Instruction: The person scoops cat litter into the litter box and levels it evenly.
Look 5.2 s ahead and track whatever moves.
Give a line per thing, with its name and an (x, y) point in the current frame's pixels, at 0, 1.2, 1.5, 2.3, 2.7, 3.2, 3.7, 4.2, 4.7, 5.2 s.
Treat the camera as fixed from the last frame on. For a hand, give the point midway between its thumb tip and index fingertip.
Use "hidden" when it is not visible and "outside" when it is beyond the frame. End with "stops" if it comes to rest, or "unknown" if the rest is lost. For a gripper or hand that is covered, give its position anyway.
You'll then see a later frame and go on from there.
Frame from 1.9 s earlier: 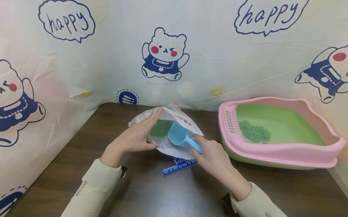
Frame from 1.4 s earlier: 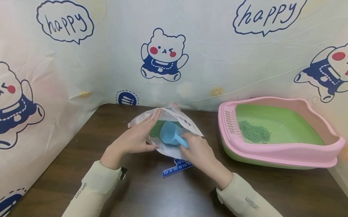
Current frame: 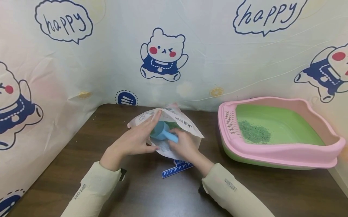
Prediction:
light blue plastic scoop: (162, 131) (170, 138) (174, 140) (186, 146) (189, 147) (194, 147) (205, 140) (221, 137) (240, 133) (263, 127)
left hand: (155, 130) (155, 131) (152, 133) (151, 133) (151, 132) (152, 132) (152, 132) (151, 133) (150, 135) (150, 136)
right hand: (164, 137) (180, 145) (186, 148) (201, 155) (207, 157) (214, 157) (224, 152) (241, 151) (262, 150) (285, 147)

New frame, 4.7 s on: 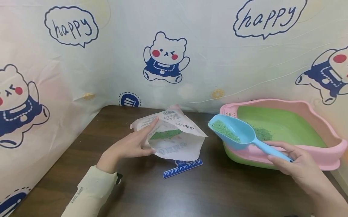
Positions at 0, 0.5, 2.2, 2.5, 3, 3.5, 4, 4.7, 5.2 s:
light blue plastic scoop: (241, 134) (263, 129) (284, 125) (282, 124) (282, 123) (283, 124) (286, 123) (292, 124) (288, 118)
right hand: (262, 151) (285, 148) (298, 134) (297, 131) (294, 129) (294, 129) (297, 128) (304, 129) (306, 128)

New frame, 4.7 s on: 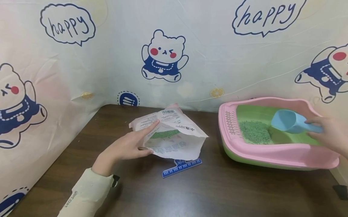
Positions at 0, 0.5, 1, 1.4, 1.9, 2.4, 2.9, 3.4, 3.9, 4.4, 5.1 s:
light blue plastic scoop: (292, 122) (287, 116) (263, 132) (238, 162) (234, 174) (236, 173) stops
left hand: (150, 137) (148, 137) (140, 140) (138, 146) (138, 147) (137, 147) (137, 146) (136, 146) (134, 147) (131, 146) (126, 145)
right hand: (304, 128) (306, 127) (290, 149) (263, 172) (255, 181) (260, 182) (265, 179) (277, 167) (229, 139) (202, 141) (197, 138)

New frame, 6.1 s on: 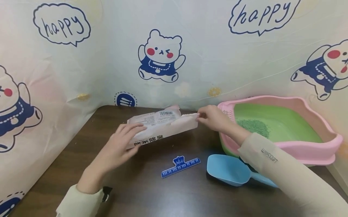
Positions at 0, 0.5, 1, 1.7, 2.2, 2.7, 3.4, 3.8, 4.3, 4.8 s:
blue piano-pattern bag clip: (181, 166) (181, 166) (181, 166) (181, 166) (181, 166) (181, 166) (180, 167) (181, 167) (181, 169) (175, 161)
left hand: (137, 138) (160, 142) (156, 136) (155, 134) (148, 134) (142, 138) (140, 141) stops
right hand: (191, 120) (189, 119) (189, 118) (183, 138) (184, 133) (172, 143) (170, 162) (171, 163) (172, 164) (167, 158)

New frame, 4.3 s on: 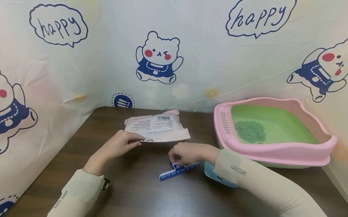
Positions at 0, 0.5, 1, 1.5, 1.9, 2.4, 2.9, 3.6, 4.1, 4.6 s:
blue piano-pattern bag clip: (178, 171) (173, 163) (177, 146) (185, 136) (181, 136) (180, 137) (173, 137) (162, 137) (155, 138) hidden
right hand: (169, 166) (165, 160) (175, 145) (186, 137) (189, 136) (188, 137) (179, 137) (166, 137) (156, 138) unknown

